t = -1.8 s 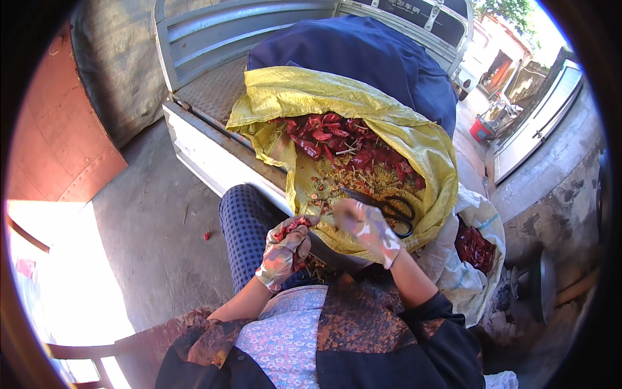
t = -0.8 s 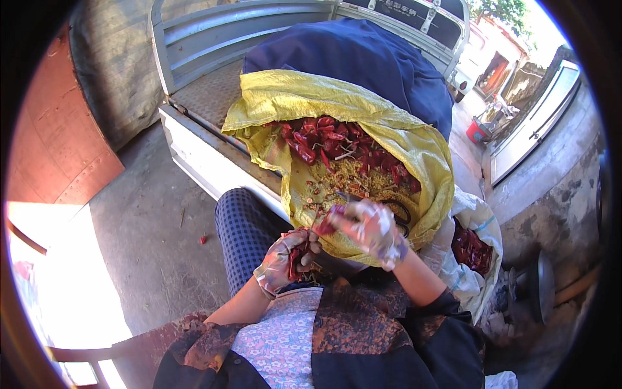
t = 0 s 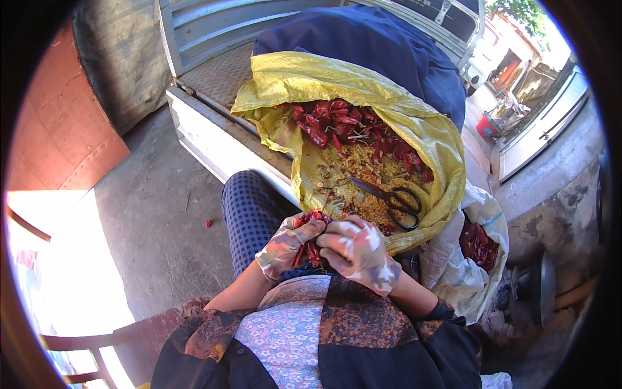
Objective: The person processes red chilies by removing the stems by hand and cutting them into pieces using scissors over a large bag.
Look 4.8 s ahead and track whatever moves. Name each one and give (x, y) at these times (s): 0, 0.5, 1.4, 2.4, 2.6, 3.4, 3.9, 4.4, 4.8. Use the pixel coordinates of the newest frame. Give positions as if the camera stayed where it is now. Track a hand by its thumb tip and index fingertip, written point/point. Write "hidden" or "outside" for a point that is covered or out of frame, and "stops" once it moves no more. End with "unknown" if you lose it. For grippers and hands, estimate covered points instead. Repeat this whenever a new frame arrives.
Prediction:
bunch of dried red chilies: (312, 239) (317, 237) (313, 238) (303, 232) (313, 229) (492, 232) hidden hidden hidden
left hand: (318, 222)/(329, 220) (322, 234)/(332, 229) (324, 244)/(324, 234) (298, 207)/(310, 216) (302, 206)/(314, 208) (480, 258)/(479, 235) (397, 229)/(414, 220) (331, 241)/(335, 222) (318, 231)/(322, 223)
right hand: (328, 250)/(325, 239) (335, 229)/(331, 218) (334, 215)/(330, 219) (344, 237)/(347, 214) (315, 248)/(319, 212) (483, 238)/(497, 230) (452, 196)/(446, 191) (337, 126)/(333, 96) (373, 142)/(369, 119)

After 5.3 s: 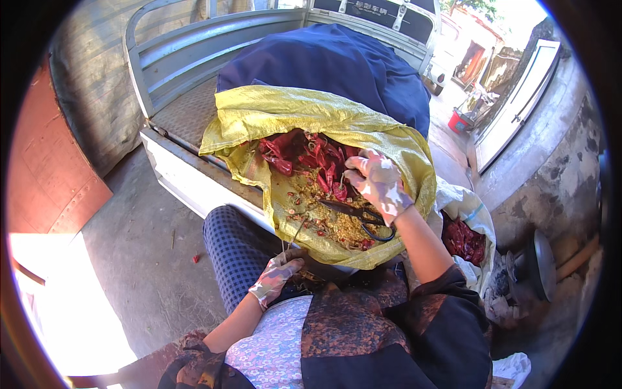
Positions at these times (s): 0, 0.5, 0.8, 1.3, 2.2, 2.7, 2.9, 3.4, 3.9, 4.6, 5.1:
bunch of dried red chilies: hidden (308, 261) (324, 266) (309, 262) (305, 182) (333, 233) (319, 246) (314, 258) (313, 263) (306, 267) (311, 272)
left hand: (301, 263)/(304, 253) (295, 254)/(305, 245) (318, 258)/(331, 251) (302, 271)/(312, 252) (306, 194)/(314, 196) (326, 215)/(347, 218) (320, 227)/(334, 226) (317, 250)/(327, 249) (315, 251)/(321, 247) (303, 247)/(315, 248) (313, 262)/(316, 258)
right hand: (348, 174)/(349, 162) (344, 164)/(345, 161) (354, 168)/(352, 170) (361, 188)/(358, 187) (398, 189)/(390, 184) (342, 246)/(342, 241) (335, 252)/(339, 239) (327, 224)/(327, 222) (316, 232)/(317, 230) (313, 230)/(315, 229) (307, 241)/(309, 238)

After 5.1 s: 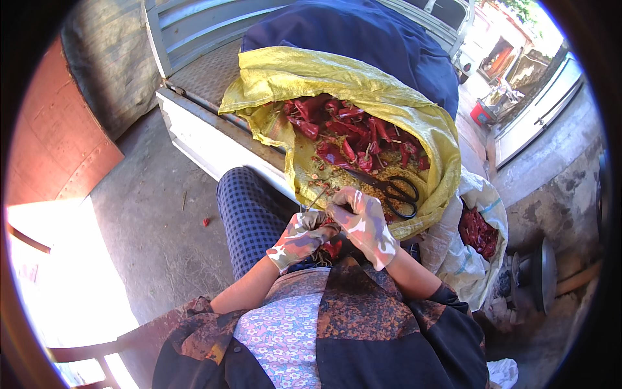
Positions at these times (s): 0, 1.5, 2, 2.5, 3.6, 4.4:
bunch of dried red chilies: (328, 243) (312, 226) (301, 220) (304, 211) (311, 224) (311, 219)
left hand: (331, 232)/(334, 229) (300, 205)/(308, 211) (291, 203)/(293, 203) (300, 201)/(308, 194) (324, 233)/(328, 219) (322, 225)/(330, 221)
right hand: (328, 209)/(330, 206) (353, 179)/(351, 174) (341, 151)/(346, 154) (324, 221)/(326, 216) (331, 212)/(327, 209) (355, 201)/(346, 195)

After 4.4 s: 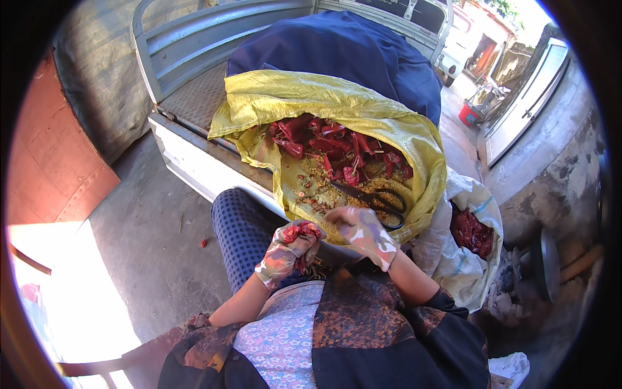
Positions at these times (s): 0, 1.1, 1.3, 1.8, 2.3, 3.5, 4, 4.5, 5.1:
bunch of dried red chilies: (301, 234) (303, 233) (301, 236) (302, 237) (311, 246) (292, 231) (299, 231) (302, 237) (295, 236)
left hand: (311, 240)/(319, 236) (315, 234)/(319, 218) (316, 239)/(323, 225) (315, 247)/(320, 237) (316, 248)/(321, 241) (308, 234)/(312, 222) (314, 234)/(317, 218) (317, 242)/(322, 230) (307, 241)/(313, 233)
right hand: (344, 215)/(334, 210) (317, 213)/(317, 210) (320, 229)/(315, 221) (324, 224)/(322, 218) (341, 202)/(337, 207) (323, 208)/(324, 204) (326, 228)/(319, 216) (323, 231)/(319, 227) (337, 214)/(334, 213)

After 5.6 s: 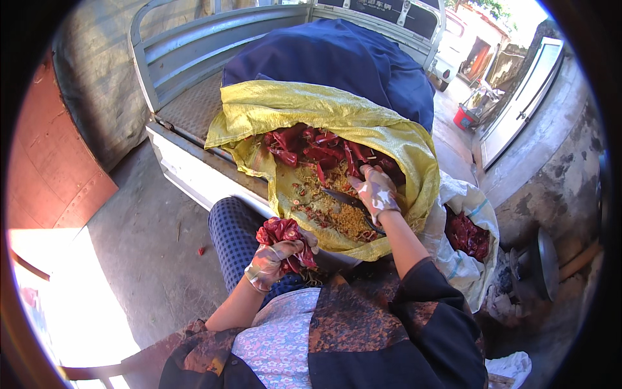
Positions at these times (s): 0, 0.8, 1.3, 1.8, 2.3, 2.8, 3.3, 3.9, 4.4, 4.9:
bunch of dried red chilies: (285, 239) (273, 232) (295, 242) (297, 245) (297, 245) (283, 240) (286, 240) (289, 239) (290, 244) (292, 244)
left hand: (296, 248)/(302, 239) (291, 239)/(293, 226) (310, 261)/(316, 234) (314, 263)/(318, 240) (315, 253)/(319, 239) (300, 247)/(300, 241) (302, 252)/(311, 237) (307, 250)/(310, 228) (309, 254)/(313, 243) (309, 247)/(310, 240)
right hand: (355, 176)/(365, 170) (349, 235)/(343, 222) (322, 255)/(310, 225) (324, 249)/(319, 242) (324, 233)/(323, 236) (352, 215)/(343, 209) (363, 185)/(353, 174) (321, 235)/(312, 223) (313, 241)/(311, 237) (318, 226)/(318, 231)

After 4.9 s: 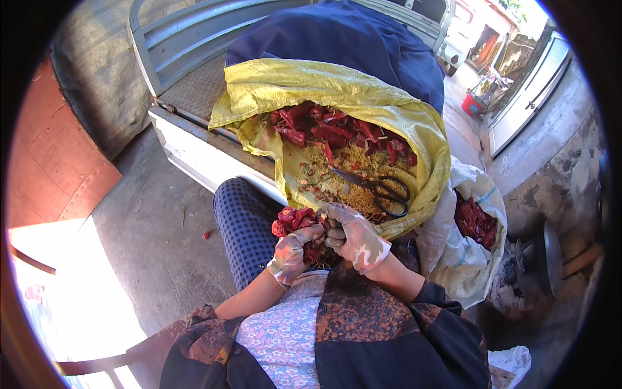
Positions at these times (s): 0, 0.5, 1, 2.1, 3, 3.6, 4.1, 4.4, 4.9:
bunch of dried red chilies: (299, 226) (285, 216) (291, 220) (326, 216) (475, 216) hidden hidden hidden hidden
single dried red chili: hidden hidden hidden hidden hidden hidden (342, 138) (310, 222) (312, 220)
left hand: (317, 229)/(319, 221) (299, 216)/(302, 214) (302, 214)/(309, 213) (336, 219)/(349, 215) (435, 220)/(437, 202) (296, 204)/(313, 191) (290, 212)/(301, 201) (304, 215)/(310, 203) (315, 232)/(321, 219)
right hand: (327, 207)/(327, 212) (338, 232)/(331, 220) (354, 227)/(347, 214) (332, 246)/(350, 202) (482, 213)/(493, 209) (366, 161)/(367, 138) (360, 142)/(354, 141) (330, 208)/(322, 199) (322, 213)/(319, 199)

